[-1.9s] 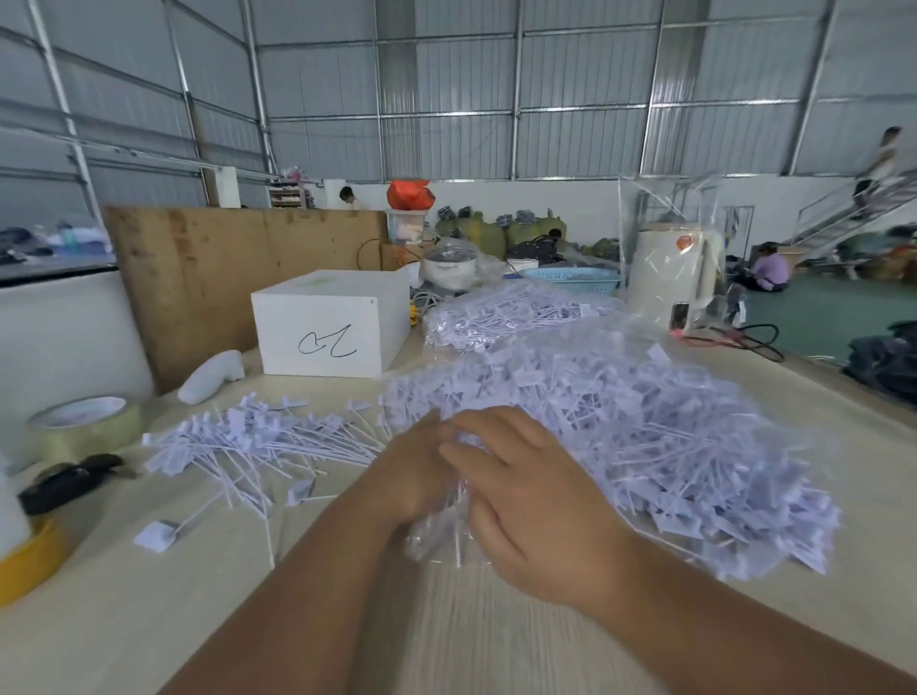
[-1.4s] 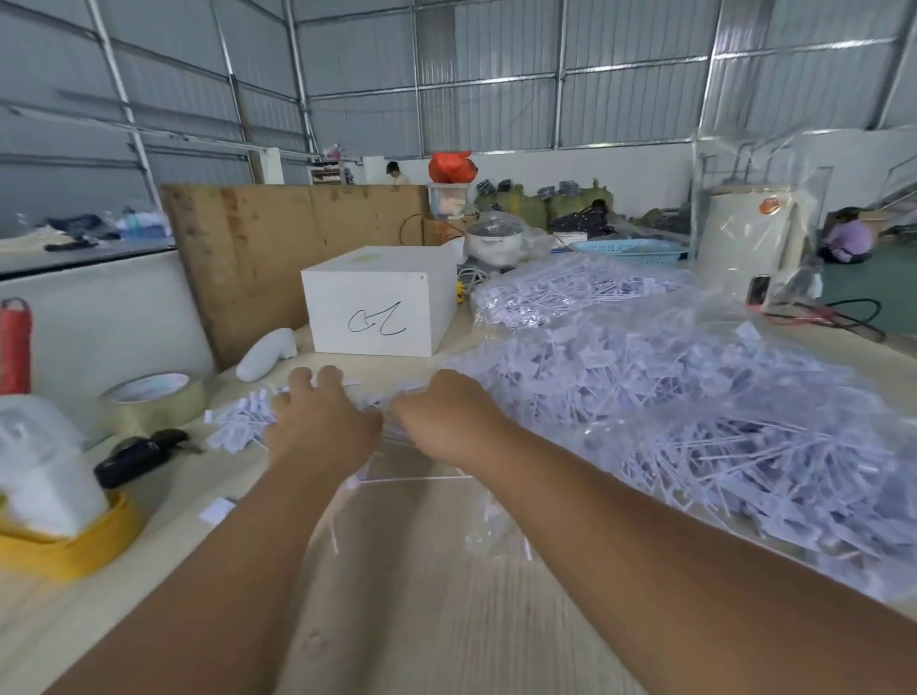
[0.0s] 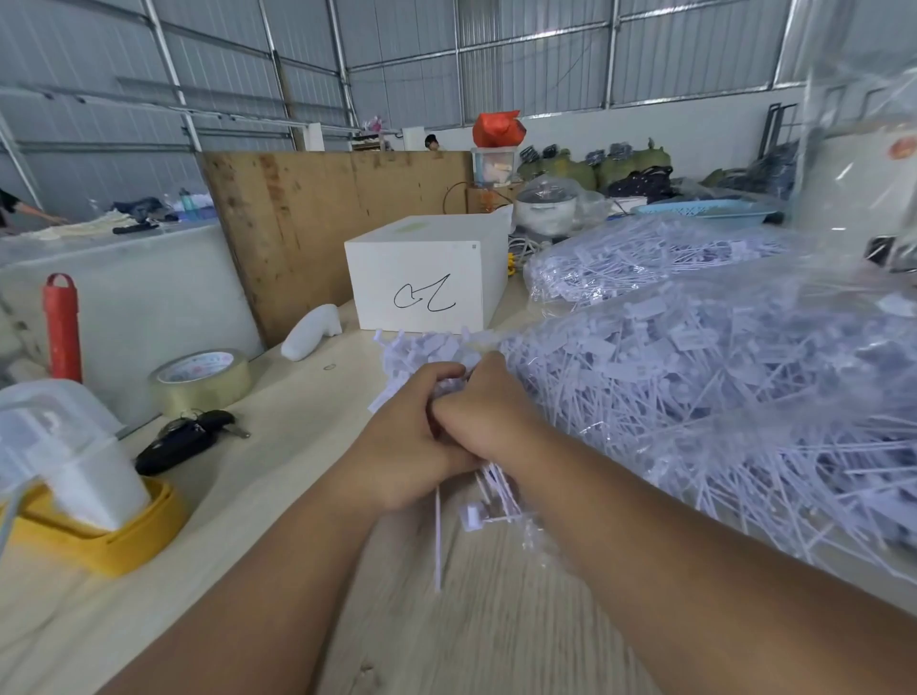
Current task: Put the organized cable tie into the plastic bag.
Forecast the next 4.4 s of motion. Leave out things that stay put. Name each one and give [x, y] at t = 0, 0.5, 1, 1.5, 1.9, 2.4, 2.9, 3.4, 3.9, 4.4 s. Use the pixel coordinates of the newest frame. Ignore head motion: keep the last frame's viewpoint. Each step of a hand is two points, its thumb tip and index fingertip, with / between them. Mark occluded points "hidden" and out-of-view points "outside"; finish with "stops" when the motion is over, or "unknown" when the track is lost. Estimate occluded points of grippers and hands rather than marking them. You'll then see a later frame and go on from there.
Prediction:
bunch of white cable ties: [437, 380] [449, 395] [436, 403] [427, 417] [444, 409] [468, 428] [423, 430] [445, 466] stops
left hand: [492, 464]/[476, 371] [467, 414]/[458, 361] [416, 430]/[419, 390] [399, 421]/[411, 431] [435, 401]/[435, 419] [434, 412]/[421, 397] [539, 424]/[545, 402] [448, 370]/[465, 369] [304, 337]/[313, 323] [460, 354]/[470, 384]
right hand: [437, 400]/[466, 376] [432, 404]/[469, 375] [429, 401]/[464, 374] [417, 415]/[427, 420] [427, 399]/[424, 408] [484, 334]/[500, 352] [476, 307]/[479, 337] [564, 549]/[526, 536] [535, 411]/[542, 437] [473, 411]/[473, 421]

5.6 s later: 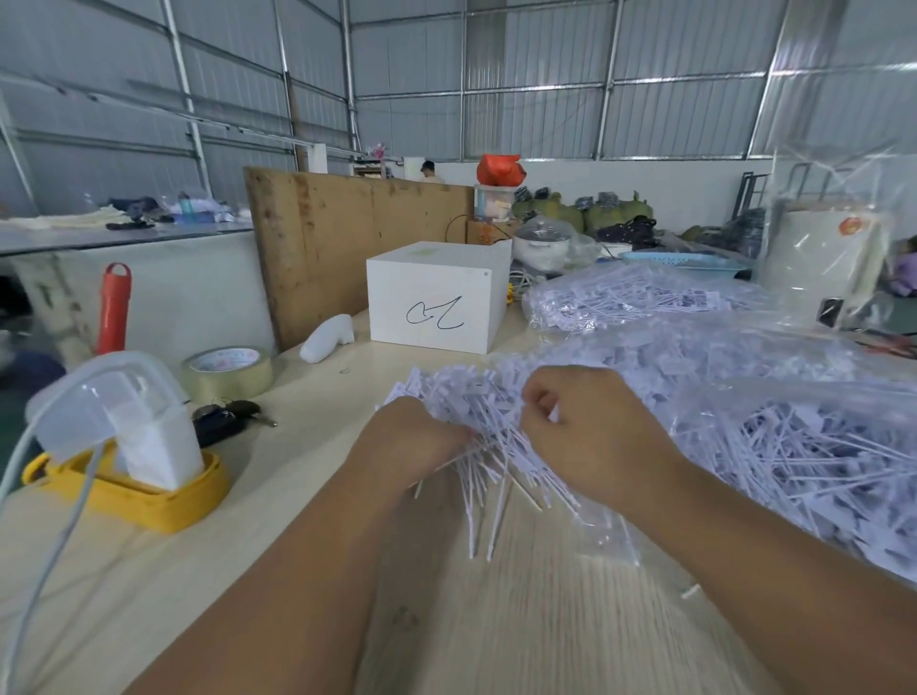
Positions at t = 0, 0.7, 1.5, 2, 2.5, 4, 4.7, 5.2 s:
bunch of white cable ties: [470, 423] [451, 419] [472, 423] [538, 398] [729, 358] outside outside outside
left hand: [477, 431]/[458, 427] [465, 439]/[439, 441] [450, 430]/[439, 436] [458, 424]/[430, 438] [511, 364]/[494, 403] [760, 449]/[792, 470] [814, 484]/[777, 486] [719, 438]/[711, 453]
right hand: [529, 406]/[523, 415] [485, 453]/[492, 439] [488, 411]/[493, 409] [545, 370]/[543, 359] [658, 350]/[680, 329] [788, 386]/[797, 372] [808, 382]/[837, 370] [833, 388]/[858, 382]

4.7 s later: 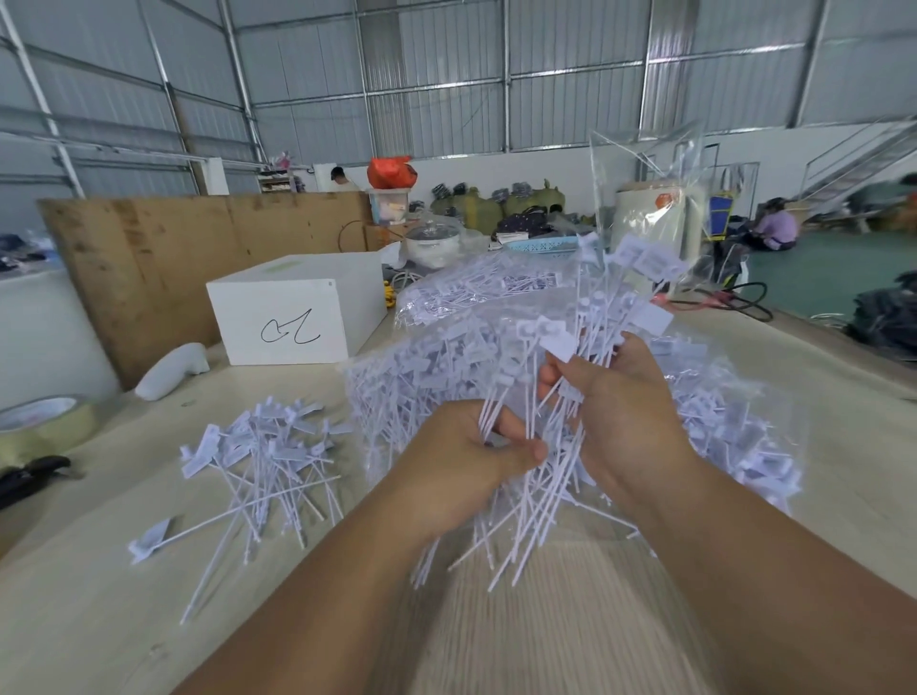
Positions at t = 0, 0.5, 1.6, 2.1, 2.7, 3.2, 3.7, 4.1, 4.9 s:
bunch of white cable ties: [566, 380] [577, 387] [576, 370] [578, 378] [567, 366] [551, 357] [481, 376] [479, 388] [484, 389]
left hand: [548, 443]/[528, 449] [487, 414]/[482, 429] [451, 411]/[447, 428] [530, 477]/[498, 467] [427, 404]/[405, 431] [369, 382]/[360, 399] [455, 403]/[438, 420] [481, 424]/[473, 430] [437, 382]/[438, 433]
right hand: [549, 353]/[567, 339] [578, 354]/[593, 346] [565, 365]/[575, 346] [568, 371]/[577, 352] [560, 376]/[572, 345] [552, 386]/[560, 348] [506, 405]/[494, 355] [505, 404]/[505, 363] [502, 423]/[538, 429]

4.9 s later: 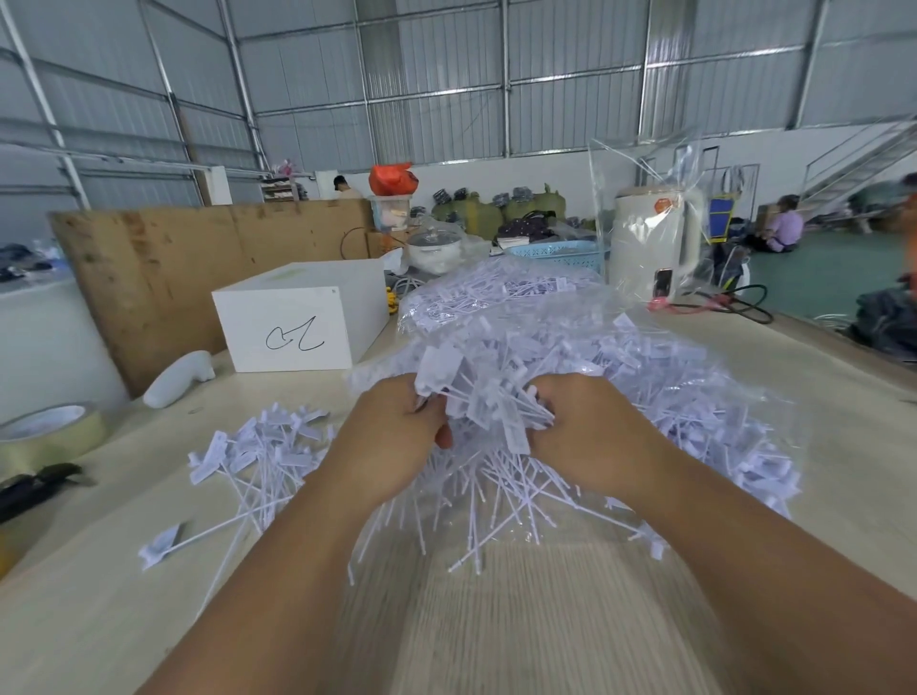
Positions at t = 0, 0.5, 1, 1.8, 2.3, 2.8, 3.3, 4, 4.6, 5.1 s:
bunch of white cable ties: [484, 394] [488, 380] [501, 373] [477, 382] [491, 362] [482, 345] [413, 364] [359, 368] [404, 363] [440, 352]
single white cable tie: hidden hidden hidden [613, 566] [555, 596] stops
left hand: [438, 388]/[440, 437] [408, 378]/[418, 406] [403, 337]/[421, 364] [469, 385]/[475, 401] [521, 398]/[524, 363] [545, 370]/[529, 364] [442, 350]/[456, 366] [376, 338]/[368, 331] [446, 349]/[450, 348] [518, 390]/[472, 350]
right hand: [503, 427]/[538, 433] [516, 418]/[553, 435] [526, 387]/[567, 413] [465, 423]/[491, 428] [504, 415]/[495, 421] [480, 394]/[475, 403] [454, 440]/[476, 342] [483, 444]/[481, 424] [474, 453]/[491, 409] [469, 467]/[479, 381]

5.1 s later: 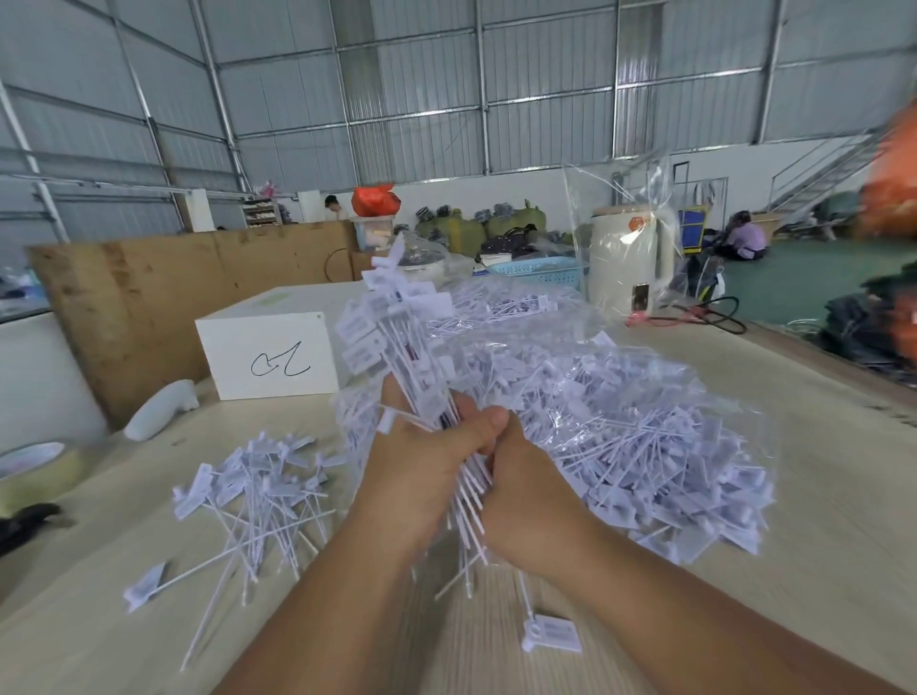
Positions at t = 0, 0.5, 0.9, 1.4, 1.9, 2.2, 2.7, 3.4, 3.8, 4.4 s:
bunch of white cable ties: [423, 380] [361, 351] [404, 350] [441, 368] [463, 407] [469, 393] [509, 381] [577, 381] [548, 414] [576, 365]
clear plastic bag of cable ties: [566, 433] [566, 433] [566, 433] [566, 433] [566, 433] [566, 433] [566, 433] [541, 435] [552, 423] [536, 398]
single white cable tie: [539, 622] [532, 612] [496, 583] [513, 405] [511, 365] hidden hidden hidden hidden hidden
left hand: [499, 415]/[454, 377] [396, 347]/[391, 384] [423, 361]/[440, 427] [486, 392]/[477, 438] [536, 458]/[509, 455] [514, 422]/[524, 436] [541, 432]/[570, 411] [514, 435]/[500, 410] [502, 324]/[501, 339] [555, 360]/[534, 403]
right hand: [455, 492]/[463, 406] [515, 496]/[494, 503] [503, 533]/[490, 545] [497, 418]/[514, 444] [499, 376]/[512, 415] [480, 389]/[487, 405] [471, 405]/[466, 405] [543, 382]/[567, 404] [550, 463]/[616, 468] [571, 379]/[574, 375]

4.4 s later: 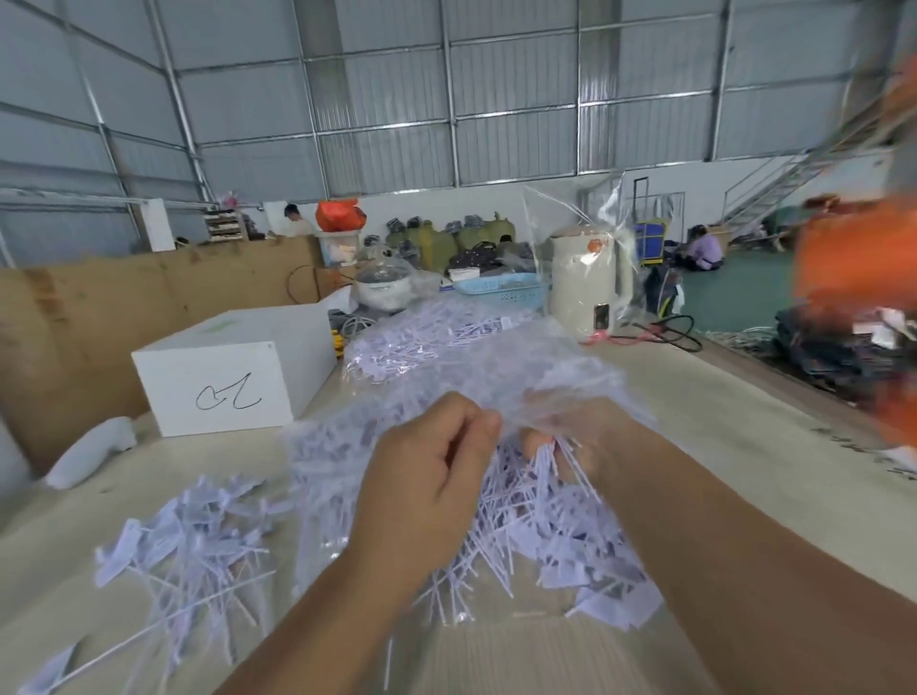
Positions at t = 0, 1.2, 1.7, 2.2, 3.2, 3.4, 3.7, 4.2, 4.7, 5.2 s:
smaller bunch of white cable ties: [193, 552] [193, 552] [193, 552] [193, 552] [204, 557] [194, 555] [189, 552] [182, 558] [183, 554] [181, 532]
clear plastic bag of cable ties: [480, 451] [454, 457] [448, 459] [445, 453] [306, 504] stops
left hand: [498, 413]/[477, 459] [506, 483]/[503, 488] [476, 497]/[482, 497] [502, 509]/[492, 494] [151, 589]/[183, 584] [144, 589]/[197, 571] [162, 550]/[144, 525] [123, 550]/[136, 549] [136, 567]/[117, 611] [158, 562]/[184, 534]
right hand: [526, 414]/[527, 412] [498, 411]/[494, 405] [475, 457]/[497, 436] [489, 484]/[516, 432] [252, 534]/[258, 551] [207, 548]/[243, 554] [218, 550]/[237, 551] [227, 553]/[234, 567] [207, 533]/[233, 558] [197, 558]/[238, 520]

